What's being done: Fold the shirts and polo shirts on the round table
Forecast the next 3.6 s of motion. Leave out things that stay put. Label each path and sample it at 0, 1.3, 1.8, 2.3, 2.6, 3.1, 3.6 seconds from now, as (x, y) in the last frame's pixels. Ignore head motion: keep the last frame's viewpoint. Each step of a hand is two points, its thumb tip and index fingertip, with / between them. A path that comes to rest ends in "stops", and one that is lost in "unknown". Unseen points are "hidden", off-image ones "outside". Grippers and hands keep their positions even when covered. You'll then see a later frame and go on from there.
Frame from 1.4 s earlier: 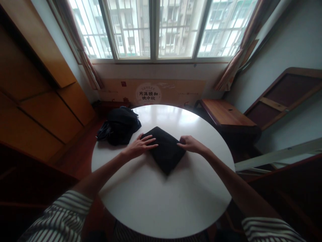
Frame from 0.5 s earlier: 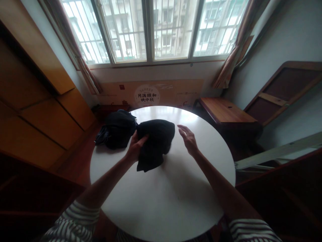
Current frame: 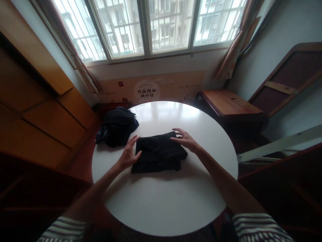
plain black shirt: (158, 153) (156, 154) (157, 155) (158, 125) (161, 153) stops
left hand: (142, 151)/(141, 137) (138, 147)/(142, 145) (146, 144)/(144, 143) (140, 140)/(147, 137) (148, 172)/(148, 168) (144, 144)/(142, 138) (151, 143)/(152, 137)
right hand: (170, 139)/(172, 130) (179, 165)/(175, 154) (168, 143)/(168, 137) (182, 140)/(176, 142) (177, 170)/(180, 169) (169, 140)/(173, 134) (166, 148)/(173, 137)

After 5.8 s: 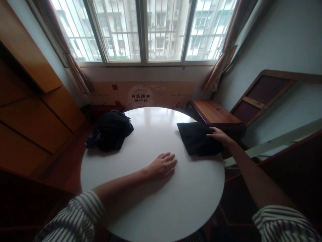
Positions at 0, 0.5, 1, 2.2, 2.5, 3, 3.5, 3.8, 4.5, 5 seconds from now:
black polo shirt with striped sleeve: (113, 129) (113, 129) (114, 132) (159, 142) (159, 150) (158, 148) (158, 151) (157, 157) (164, 155) (151, 162)
left hand: (174, 171)/(177, 161) (160, 154)/(162, 151) (122, 121)/(122, 122) (131, 138)/(135, 134) (138, 141)/(140, 140) (145, 145)/(142, 133) (126, 146)/(131, 139) (130, 130)/(136, 132) (143, 146)/(142, 146) (133, 140)/(134, 137)
right hand: (205, 133)/(207, 128) (187, 135)/(190, 128) (169, 147)/(167, 142) (191, 143)/(186, 143) (188, 144)/(179, 142) (164, 146)/(158, 141) (180, 128)/(174, 126) (165, 141)/(163, 136) (150, 160)/(154, 160) (156, 164)/(153, 142)

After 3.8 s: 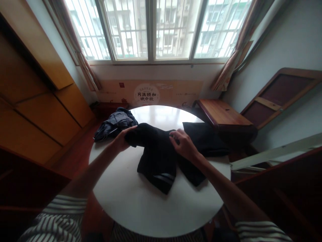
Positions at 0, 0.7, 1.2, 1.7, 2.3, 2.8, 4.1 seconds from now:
black polo shirt with striped sleeve: (161, 153) (168, 152) (156, 157) (160, 158) (164, 151) (150, 131) (147, 141)
left hand: (136, 127)/(141, 128) (148, 142)/(147, 143) (139, 136)/(140, 133) (143, 155)/(142, 156) unknown
right hand: (170, 139)/(168, 134) (154, 157)/(158, 157) (160, 161)/(158, 139) (167, 137)/(164, 138) (197, 151)/(192, 145) (182, 97)/(183, 99) (153, 159)/(148, 149)

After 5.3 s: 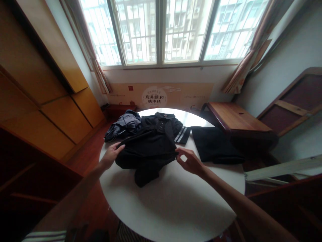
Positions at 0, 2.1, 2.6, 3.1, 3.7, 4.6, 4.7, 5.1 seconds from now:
black polo shirt with striped sleeve: (151, 145) (158, 159) (157, 159) (158, 160) (157, 162) (159, 164) stops
right hand: (177, 157)/(174, 154) (192, 171)/(193, 176) (193, 171)/(193, 176) (192, 171)/(191, 176) (196, 196)/(199, 197) (182, 133)/(186, 129) (182, 131)/(184, 131) (197, 129)/(197, 128)

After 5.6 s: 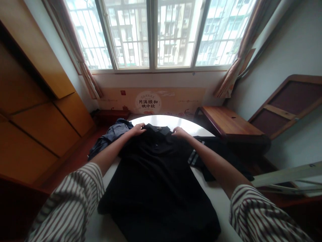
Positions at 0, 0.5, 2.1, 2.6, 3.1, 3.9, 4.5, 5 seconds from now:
black polo shirt with striped sleeve: (156, 182) (157, 179) (163, 189) (162, 191) (162, 198) (160, 177) (161, 177) (161, 182)
left hand: (145, 130)/(145, 128) (146, 148)/(148, 148) (111, 234)/(121, 232) outside (127, 217)/(121, 227) (137, 125)/(138, 120) (145, 138)/(143, 131) (120, 126)/(121, 123)
right hand: (171, 134)/(173, 132) (170, 154)/(170, 153) outside/(222, 240) unknown

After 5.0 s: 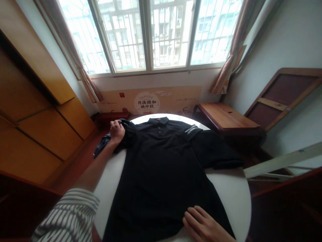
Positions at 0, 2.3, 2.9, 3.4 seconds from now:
left hand: (122, 125)/(123, 122) (144, 174)/(146, 160) (131, 130)/(119, 127) (139, 140)/(146, 133)
right hand: (188, 229)/(180, 222) (181, 121)/(182, 120) (162, 226)/(151, 192) (166, 238)/(152, 198)

